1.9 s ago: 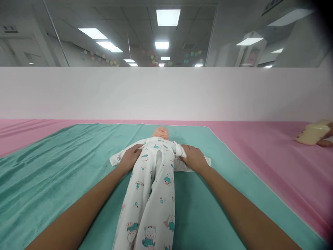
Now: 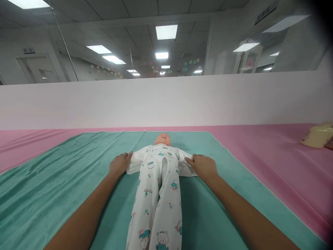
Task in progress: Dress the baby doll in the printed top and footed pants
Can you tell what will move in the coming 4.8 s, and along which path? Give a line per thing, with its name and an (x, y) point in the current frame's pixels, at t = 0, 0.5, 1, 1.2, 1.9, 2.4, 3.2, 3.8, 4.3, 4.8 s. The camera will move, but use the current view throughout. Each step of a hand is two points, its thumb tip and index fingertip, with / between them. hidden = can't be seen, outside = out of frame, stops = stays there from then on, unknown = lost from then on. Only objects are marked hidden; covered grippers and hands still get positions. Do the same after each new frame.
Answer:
baby doll in printed pants: (160, 177) (160, 177) (160, 177) (160, 177) (160, 177) (160, 177) (160, 177) (160, 177) (166, 175) (166, 173)
left hand: (132, 153)/(130, 160) (136, 151)/(137, 152) (145, 152)/(148, 150) (148, 159)/(152, 159) (156, 165)/(162, 161) (143, 165)/(146, 162) (136, 165)/(131, 169) (137, 175)/(136, 177) (152, 170)/(148, 159) (156, 167)/(155, 156)
right hand: (188, 158)/(196, 164) (194, 161)/(202, 165) (181, 148)/(179, 151) (170, 163)/(168, 167) (166, 152)/(163, 151) (159, 143)/(161, 147) (163, 143)/(165, 146) (181, 158)/(177, 158) (176, 172)/(173, 163) (179, 178)/(176, 178)

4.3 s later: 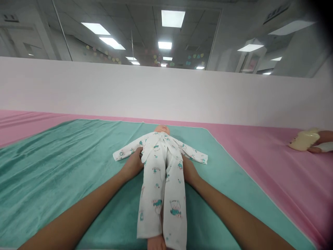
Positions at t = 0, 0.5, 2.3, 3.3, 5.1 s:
white printed baby top: (162, 144) (164, 140) (161, 146) (168, 148) (168, 148)
left hand: (150, 160)/(147, 150) (156, 156)/(155, 146) (143, 162)/(146, 154) (138, 198)/(152, 189) unknown
right hand: (174, 163)/(171, 154) (177, 168)/(174, 168) (167, 169)/(165, 170) (175, 167)/(173, 173) (169, 197)/(171, 200)

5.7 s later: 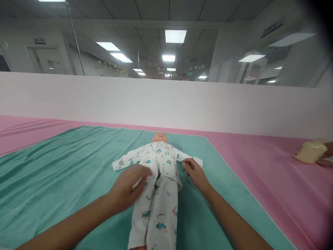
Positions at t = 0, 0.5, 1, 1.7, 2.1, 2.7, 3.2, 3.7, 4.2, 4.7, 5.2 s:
white printed baby top: (159, 159) (155, 160) (154, 159) (156, 159) (157, 160) (156, 164) stops
left hand: (143, 179)/(152, 175) (158, 143)/(157, 144) (156, 141)/(158, 142) (157, 141)/(158, 142) (158, 140)/(157, 142) (160, 143)/(159, 142) (162, 142)/(159, 143) (158, 142)/(160, 138) (159, 144)/(159, 142) (156, 146)/(158, 143) (159, 142)/(158, 144)
right hand: (183, 163)/(182, 163) (166, 181)/(165, 165) (167, 176)/(165, 179) (162, 143)/(163, 143) (162, 138)/(162, 143) (161, 145)/(160, 143) (160, 145)/(157, 145) (160, 147)/(157, 147) (161, 147)/(160, 148) stops

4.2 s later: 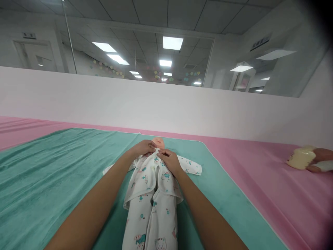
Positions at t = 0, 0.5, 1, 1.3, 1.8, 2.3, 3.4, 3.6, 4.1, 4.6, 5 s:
left hand: (157, 150)/(157, 148) (154, 152)/(156, 148) (157, 148)/(156, 150) (157, 151)/(156, 151) (156, 151)/(157, 153) (156, 148)/(155, 150) (153, 150)/(151, 157) (153, 156)/(154, 158) (155, 156)/(153, 158) (155, 156)/(158, 157) (155, 156)/(158, 156)
right hand: (159, 154)/(158, 154) (159, 154)/(158, 156) (160, 154)/(159, 155) (159, 154)/(159, 155) (160, 154)/(159, 155) (160, 153)/(159, 154) (156, 159)/(160, 156) (158, 159)/(160, 161) stops

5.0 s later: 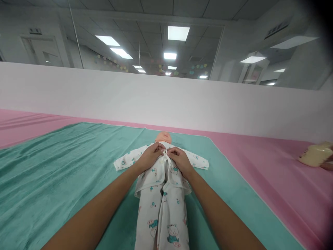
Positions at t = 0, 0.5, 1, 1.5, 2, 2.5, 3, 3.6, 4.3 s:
left hand: (164, 149)/(166, 149) (164, 152)/(167, 149) (164, 152)/(166, 152) (162, 154)/(164, 152) (163, 151)/(167, 151) (163, 155)/(164, 157) (163, 164)/(160, 165) (169, 158)/(167, 160) (169, 160)/(167, 159)
right hand: (168, 153)/(168, 154) (168, 154)/(168, 152) (168, 155)/(168, 152) (167, 156)/(167, 153) (168, 155)/(168, 153) (166, 168)/(171, 168) (167, 162)/(168, 169) (171, 157)/(171, 163) (171, 158)/(170, 164)

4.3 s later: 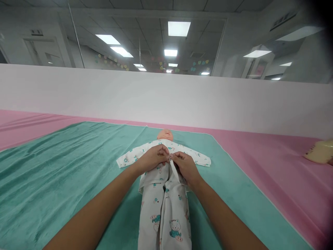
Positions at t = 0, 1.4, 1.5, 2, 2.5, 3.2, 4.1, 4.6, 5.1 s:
left hand: (171, 156)/(169, 156) (169, 159)/(168, 162) (170, 160)/(168, 161) (169, 159)/(166, 161) (168, 161)/(167, 162) (169, 164)/(166, 163) (166, 162)/(166, 158) (166, 161)/(166, 161) (165, 163)/(166, 162)
right hand: (173, 155)/(172, 161) (171, 155)/(171, 163) (171, 155)/(171, 163) (172, 156)/(171, 163) (170, 166)/(169, 161) (168, 170)/(169, 164) (171, 165)/(170, 162) stops

